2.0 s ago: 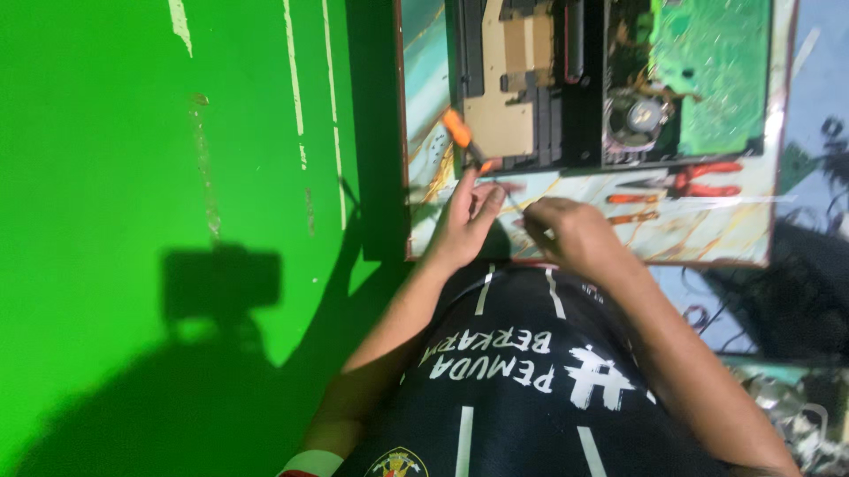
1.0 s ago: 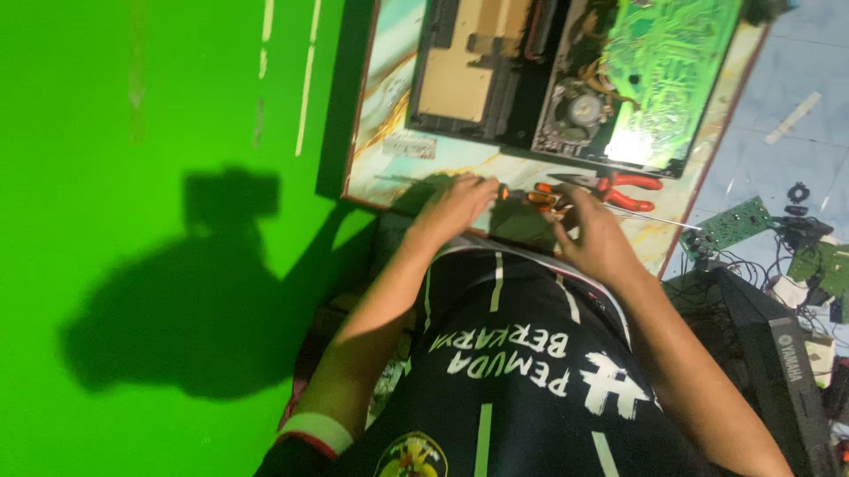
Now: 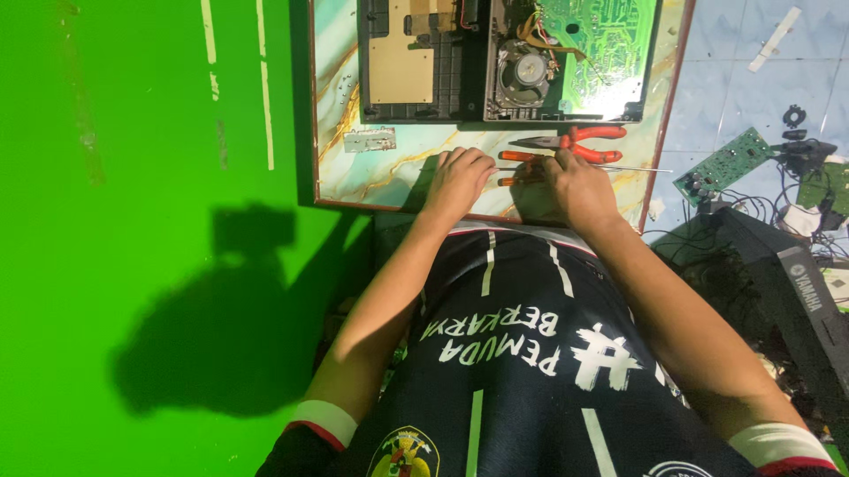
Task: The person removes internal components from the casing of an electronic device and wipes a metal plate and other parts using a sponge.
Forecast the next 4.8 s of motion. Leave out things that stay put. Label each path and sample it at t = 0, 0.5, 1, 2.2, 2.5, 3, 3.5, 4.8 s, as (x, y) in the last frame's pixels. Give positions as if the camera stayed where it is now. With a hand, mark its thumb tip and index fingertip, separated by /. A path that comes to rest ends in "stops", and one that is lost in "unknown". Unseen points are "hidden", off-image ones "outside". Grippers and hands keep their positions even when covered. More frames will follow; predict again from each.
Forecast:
metal shield plate with tan backing: (405, 40) (405, 40) (405, 40) (405, 40) (405, 40) (405, 40) (405, 40) outside
left hand: (496, 172)/(493, 166) (493, 153)/(486, 164) (519, 102)/(517, 101) outside outside outside outside outside/(404, 19)
right hand: (561, 179)/(551, 162) (590, 181)/(596, 177) (691, 131)/(700, 102) outside outside outside outside outside

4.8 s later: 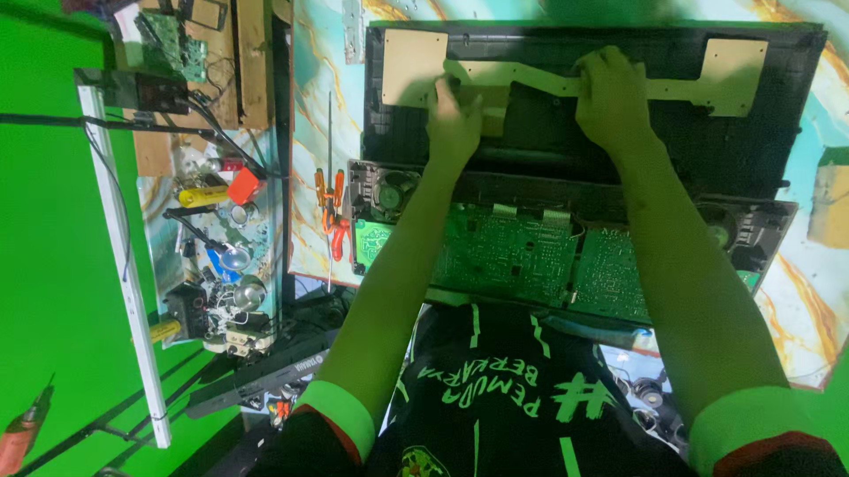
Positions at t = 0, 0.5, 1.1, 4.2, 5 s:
metal shield plate with tan backing: (550, 82) (537, 79) (548, 76) (448, 162) (499, 311)
left hand: (479, 96)/(451, 74) (470, 101)/(452, 83) (467, 98)/(455, 84) (377, 193)/(404, 181) (458, 366)/(462, 333)
right hand: (588, 77)/(580, 73) (575, 83)/(575, 82) (614, 89)/(621, 77) (448, 170)/(457, 151) (522, 370)/(524, 331)

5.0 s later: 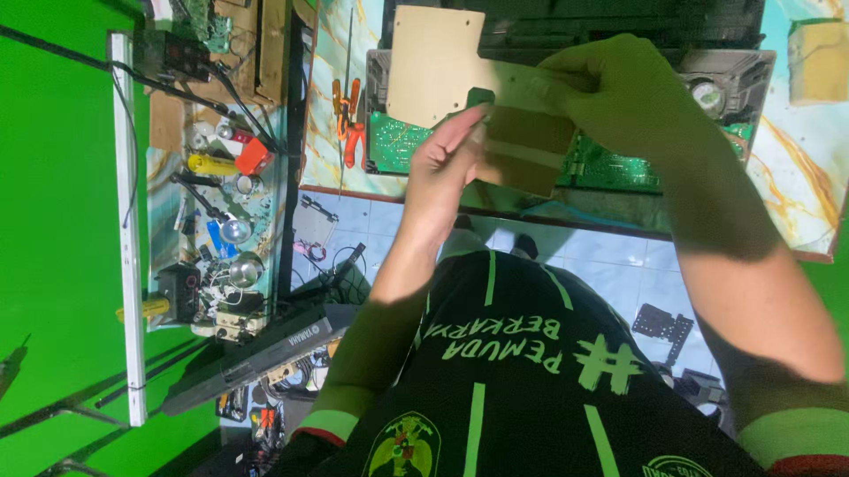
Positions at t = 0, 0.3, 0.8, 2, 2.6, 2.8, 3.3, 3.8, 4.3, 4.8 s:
metal shield plate with tan backing: (517, 95) (526, 107) (481, 134) (498, 144) (520, 154) (523, 157) (535, 172) (538, 150) (478, 125) (456, 106)
left hand: (480, 139)/(483, 112) (495, 142)/(492, 109) (481, 146)/(488, 155) (425, 145)/(435, 142) (447, 164)/(453, 162) (442, 171)/(453, 178) (457, 178)/(461, 174) (458, 165)/(460, 158) (448, 138)/(455, 130) (448, 111)/(457, 104)
right hand: (546, 95)/(545, 68) (565, 124)/(551, 109) (506, 163)/(508, 157) (561, 159)/(569, 131) (609, 136)/(575, 134) (634, 152)/(605, 144) (654, 176)/(637, 174) (640, 154)/(627, 155) (514, 133)/(523, 114) (479, 118)/(484, 116)

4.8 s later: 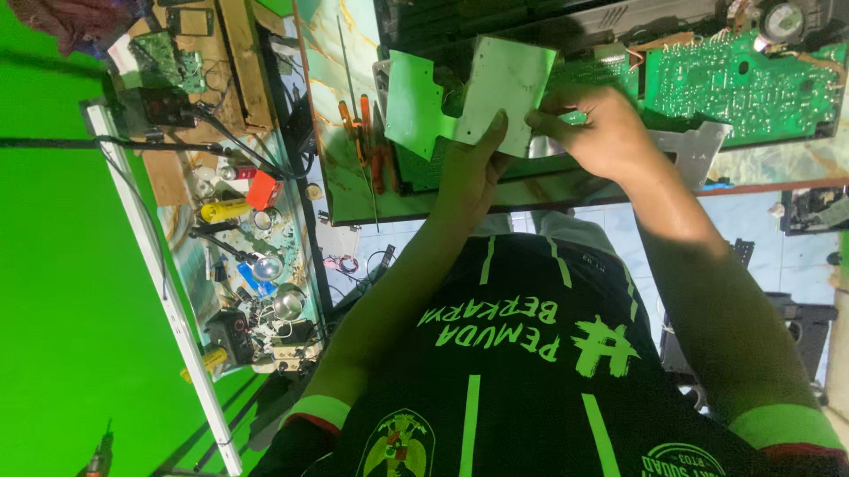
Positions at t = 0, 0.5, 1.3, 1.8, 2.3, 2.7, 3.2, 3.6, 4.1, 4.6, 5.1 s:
metal shield plate with tan backing: (504, 113) (518, 96) (576, 142) (553, 195) (544, 280) (577, 305) (634, 288) (671, 293) (679, 292) (672, 288) (668, 285)
left hand: (498, 122)/(503, 109) (506, 106)/(511, 108) (575, 144)/(572, 127) (558, 200)/(548, 182) (547, 290)/(543, 270) (576, 318)/(570, 294) (651, 312)/(639, 294) (693, 319)/(679, 297) (694, 315)/(681, 296) (685, 305)/(672, 286) (680, 303)/(670, 291)
right hand: (536, 121)/(538, 116) (569, 97)/(563, 99) (666, 97)/(672, 119) (630, 192)/(629, 199) (605, 295)/(595, 276) (657, 306)/(645, 308) (676, 322)/(677, 319) (706, 327)/(698, 315) (735, 310)/(726, 312) (728, 315)/(711, 303) (749, 272)/(745, 276)

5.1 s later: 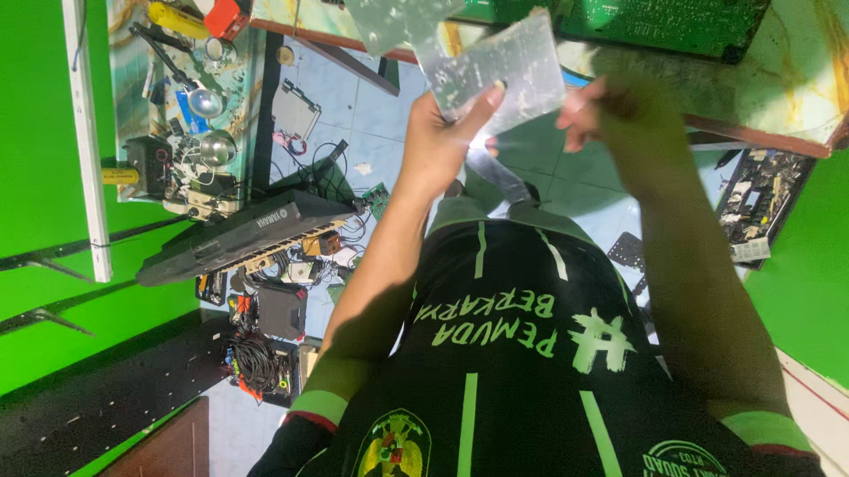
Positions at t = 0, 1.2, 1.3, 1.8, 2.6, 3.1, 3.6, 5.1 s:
metal shield plate with tan backing: (494, 80) (471, 80) (470, 81) (472, 77) (409, 83) (366, 57) (456, 32) outside
left hand: (495, 98)/(498, 97) (473, 87)/(477, 85) (471, 87)/(475, 84) (475, 86)/(479, 85) (415, 99)/(416, 88) (368, 90)/(377, 84) (439, 67)/(451, 66) outside
right hand: (576, 102)/(575, 114) (542, 115)/(542, 115) (544, 116)/(541, 115) (533, 114)/(534, 110) (538, 106)/(546, 76) (537, 75)/(543, 46) (503, 70)/(497, 56) outside

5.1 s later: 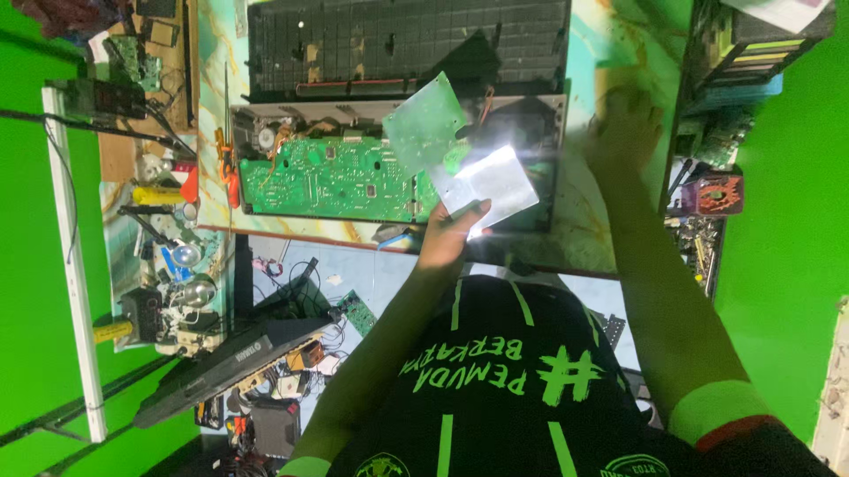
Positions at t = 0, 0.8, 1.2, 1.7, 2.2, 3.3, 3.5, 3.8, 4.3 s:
metal shield plate with tan backing: (484, 188) (486, 162) (433, 191) (347, 249) (312, 272) (316, 275) (319, 274) (337, 277) (397, 293)
yellow sponge: (618, 90) (596, 134) (486, 238) (407, 278) (389, 293) (357, 326) (404, 303) (424, 310) (474, 304)
left hand: (484, 204)/(483, 193) (483, 175)/(479, 164) (437, 210)/(445, 201) (356, 268)/(361, 251) (321, 291)/(329, 279) (321, 293)/(330, 283) (324, 296)/(333, 283) (339, 298)/(345, 280) (404, 307)/(407, 289)
right hand: (595, 119)/(614, 98) (591, 144)/(621, 106) (485, 258)/(484, 220) (404, 280)/(416, 274) (386, 285)/(388, 279) (361, 325)/(375, 299) (397, 297)/(415, 278) (430, 307)/(437, 273) (435, 321)/(451, 285)

